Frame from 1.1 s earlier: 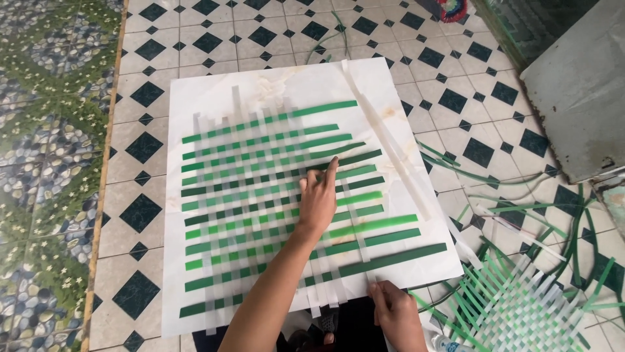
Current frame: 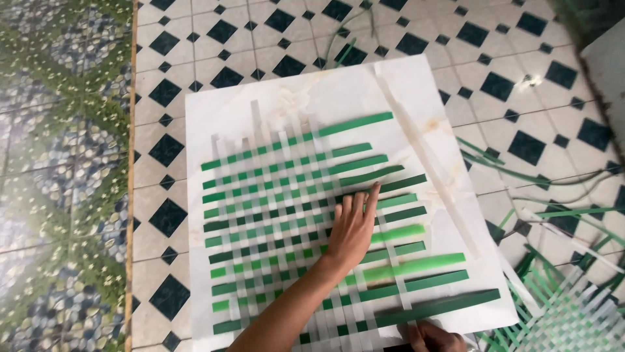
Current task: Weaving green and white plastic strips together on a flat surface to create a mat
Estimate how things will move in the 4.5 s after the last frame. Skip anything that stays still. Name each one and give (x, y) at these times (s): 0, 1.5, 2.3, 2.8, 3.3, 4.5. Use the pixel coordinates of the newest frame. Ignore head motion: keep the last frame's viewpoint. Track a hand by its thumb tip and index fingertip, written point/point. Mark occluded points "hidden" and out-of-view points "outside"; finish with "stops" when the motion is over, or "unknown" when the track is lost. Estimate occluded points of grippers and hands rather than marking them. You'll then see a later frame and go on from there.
left hand: (362, 213)/(375, 186) (366, 217)/(368, 185) (375, 218)/(367, 181) (364, 211)/(373, 187) (357, 193)/(362, 177) (355, 196)/(364, 176)

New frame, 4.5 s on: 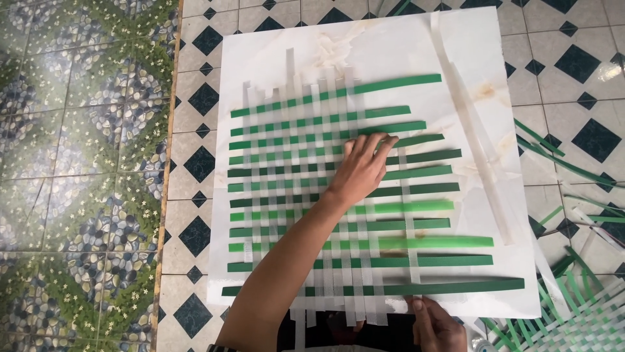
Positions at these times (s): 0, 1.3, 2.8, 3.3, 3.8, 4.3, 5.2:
left hand: (382, 160)/(394, 139) (387, 151)/(400, 123) stops
right hand: (419, 303)/(407, 301) (428, 299)/(417, 311) (424, 298)/(419, 322) stops

